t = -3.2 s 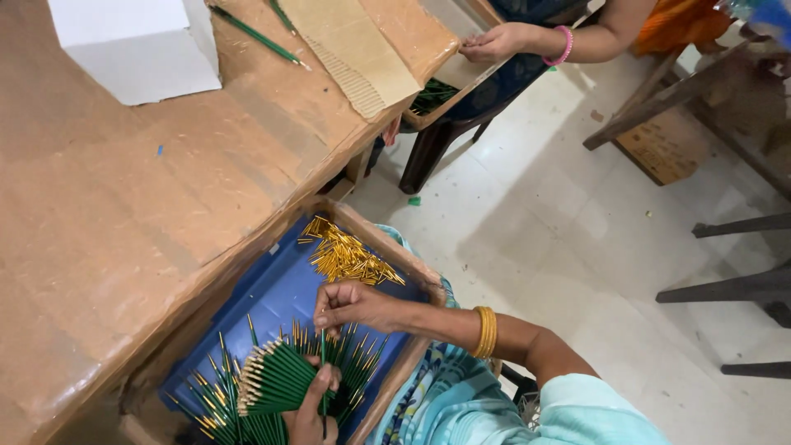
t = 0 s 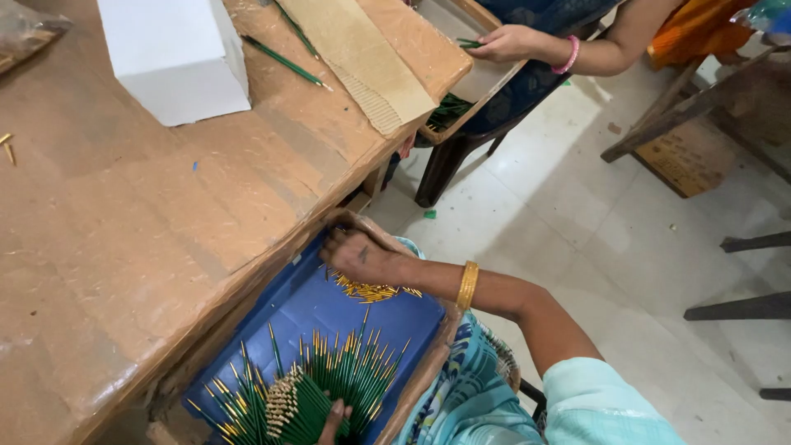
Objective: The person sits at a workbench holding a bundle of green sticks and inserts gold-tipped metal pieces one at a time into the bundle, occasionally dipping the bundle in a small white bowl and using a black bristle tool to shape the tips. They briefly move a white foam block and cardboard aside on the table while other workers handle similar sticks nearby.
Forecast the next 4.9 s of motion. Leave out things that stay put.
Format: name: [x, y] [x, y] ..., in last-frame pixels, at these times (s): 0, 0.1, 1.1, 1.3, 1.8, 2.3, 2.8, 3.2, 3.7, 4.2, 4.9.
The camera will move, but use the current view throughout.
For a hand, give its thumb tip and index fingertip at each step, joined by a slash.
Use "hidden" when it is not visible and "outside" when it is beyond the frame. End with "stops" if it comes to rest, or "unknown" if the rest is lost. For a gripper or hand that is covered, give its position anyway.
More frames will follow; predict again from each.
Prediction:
bundle of green sticks: [300, 407] [302, 397] [288, 391] [283, 392] [339, 396] [285, 421] [281, 402] [288, 397] [333, 392] [319, 383] [281, 415]
left hand: [333, 425]/[311, 412] [340, 396]/[314, 383] [331, 382]/[325, 371] [329, 390]/[324, 377] [348, 395]/[324, 378] [326, 416]/[302, 408] [320, 394]/[316, 383] [329, 397]/[328, 383] [342, 386]/[326, 374] [336, 382]/[323, 376] [320, 412]/[314, 409]
right hand: [345, 263]/[339, 253] [344, 256]/[338, 249] [325, 300]/[328, 304] [330, 305]/[334, 310] [331, 325]/[339, 327] [307, 284]/[305, 276] [329, 324]/[328, 330] [330, 336]/[329, 340] [328, 347]/[331, 348] [326, 343]/[332, 344] [303, 269]/[302, 266]

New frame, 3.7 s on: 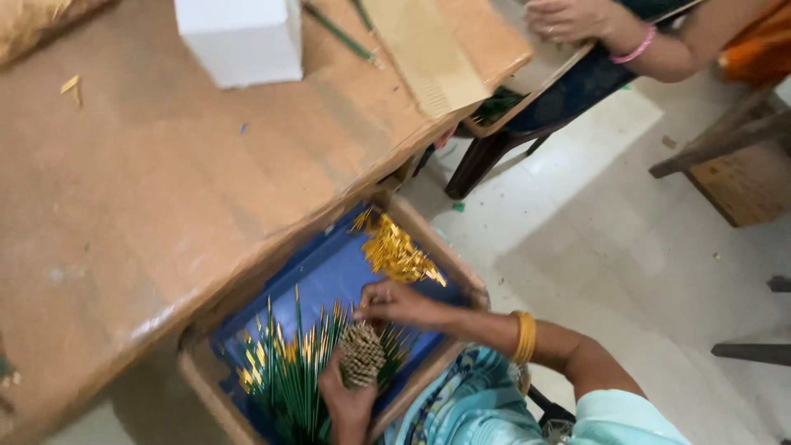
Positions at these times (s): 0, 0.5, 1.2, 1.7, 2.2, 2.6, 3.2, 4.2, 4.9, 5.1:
bundle of green sticks: [358, 356] [347, 344] [308, 369] [307, 353] [352, 353] [321, 371] [317, 346] [314, 347] [320, 351] [364, 359]
left hand: [368, 352]/[354, 338] [364, 346]/[351, 339] [344, 372]/[339, 369] [345, 352]/[341, 342] [362, 362]/[346, 345] [352, 375]/[337, 373] [355, 345]/[352, 338] [355, 351]/[353, 341] [357, 348]/[354, 341] [364, 356]/[347, 345]
right hand: [360, 312]/[362, 313] [357, 308]/[363, 311] [343, 236]/[343, 233] [346, 280]/[348, 283] [349, 297]/[356, 299] [361, 228]/[359, 225] [355, 281]/[355, 279] [362, 295]/[368, 292] [352, 306]/[357, 303] [355, 304]/[361, 303]

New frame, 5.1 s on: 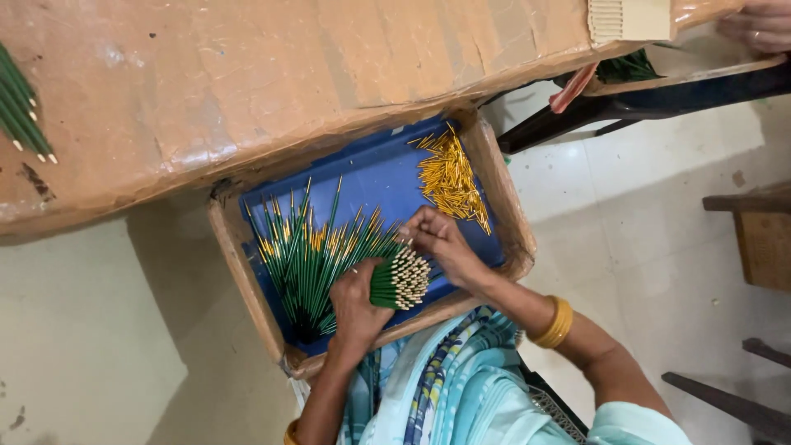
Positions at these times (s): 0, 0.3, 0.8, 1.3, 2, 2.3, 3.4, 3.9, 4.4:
bundle of green sticks: [395, 281] [346, 271] [343, 254] [354, 250] [329, 269] [330, 263] [374, 265] [337, 266] [357, 247]
left hand: [397, 279]/[385, 261] [375, 293]/[364, 283] [383, 271]/[377, 256] [394, 265]/[388, 257] [364, 285]/[355, 280] [363, 281]/[361, 276] [393, 270]/[385, 264] [367, 287]/[358, 283] [399, 267]/[394, 253]
right hand: [408, 225]/[414, 227] [408, 164]/[418, 163] [412, 196]/[410, 197] [414, 214]/[419, 217] [419, 165]/[415, 159] [420, 154]/[415, 151] [401, 223]/[408, 226] [436, 165]/[434, 158] [441, 197]/[436, 201]

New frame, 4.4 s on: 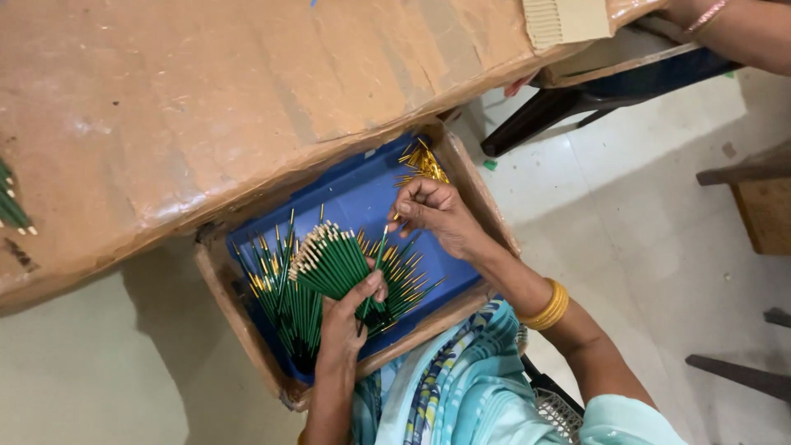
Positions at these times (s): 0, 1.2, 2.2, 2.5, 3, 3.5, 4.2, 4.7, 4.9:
bundle of green sticks: [332, 263] [333, 280] [321, 270] [326, 274] [362, 277] [323, 299] [297, 301] [331, 291] [334, 290]
left hand: [376, 277]/[371, 264] [363, 300]/[352, 285] [360, 285]/[354, 274] [364, 291]/[360, 281] [364, 299]/[351, 274] [341, 307]/[310, 295] [340, 305]/[329, 293] [370, 303]/[367, 294] [377, 300]/[371, 293]
right hand: [404, 204]/[401, 208] [430, 196]/[430, 182] [392, 218]/[388, 223] [393, 223]/[392, 227] [384, 237]/[384, 238] [404, 201]/[396, 190] [401, 191]/[399, 182] [389, 234]/[389, 238] [388, 240]/[393, 242]

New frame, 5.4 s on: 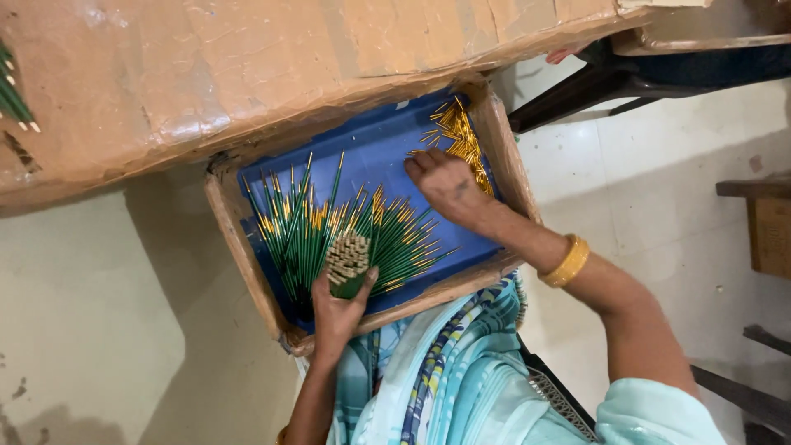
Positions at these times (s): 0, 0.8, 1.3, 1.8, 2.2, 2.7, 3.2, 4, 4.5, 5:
bundle of green sticks: [347, 265] [340, 245] [371, 261] [334, 262] [339, 242] [333, 237] [353, 247] [393, 267] [345, 242] [359, 264]
gold metal ferrule: hidden hidden hidden hidden hidden [398, 197] [408, 228] hidden hidden hidden
left hand: [375, 271]/[361, 258] [383, 260]/[380, 252] [393, 264]/[384, 250] [369, 275]/[364, 274] [375, 257]/[367, 245] [371, 252]/[370, 244] [392, 265]/[386, 257] [408, 272]/[388, 252] [388, 256]/[385, 248] [362, 274]/[344, 250]
right hand: [415, 180]/[414, 173] [414, 191]/[412, 196] [407, 208]/[413, 214] [417, 155]/[418, 146] [428, 141]/[431, 136] [404, 186]/[405, 187] [413, 213]/[418, 217] [410, 203]/[417, 209] [404, 205]/[410, 207] [414, 201]/[416, 201]

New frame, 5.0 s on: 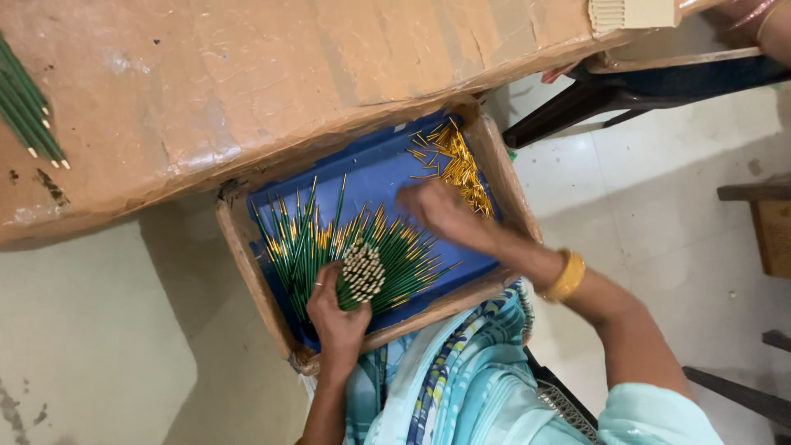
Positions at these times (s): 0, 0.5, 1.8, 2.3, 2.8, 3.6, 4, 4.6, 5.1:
bundle of green sticks: [358, 274] [331, 268] [348, 249] [357, 272] [352, 259] [400, 285] [340, 274] [342, 259] [352, 262]
left hand: [362, 284]/[343, 261] [370, 280]/[361, 265] [390, 273]/[385, 266] [373, 281]/[359, 260] [388, 276]/[381, 266] [399, 282]/[389, 267] [373, 289]/[367, 286] [383, 272]/[381, 263] [390, 267]/[381, 260]
right hand: [411, 212]/[413, 211] [411, 159]/[414, 152] [426, 213]/[427, 214] [428, 199]/[421, 195] [415, 214]/[413, 206] [412, 222]/[414, 226] [423, 180]/[418, 168] [412, 200]/[407, 207] [407, 214]/[408, 218]

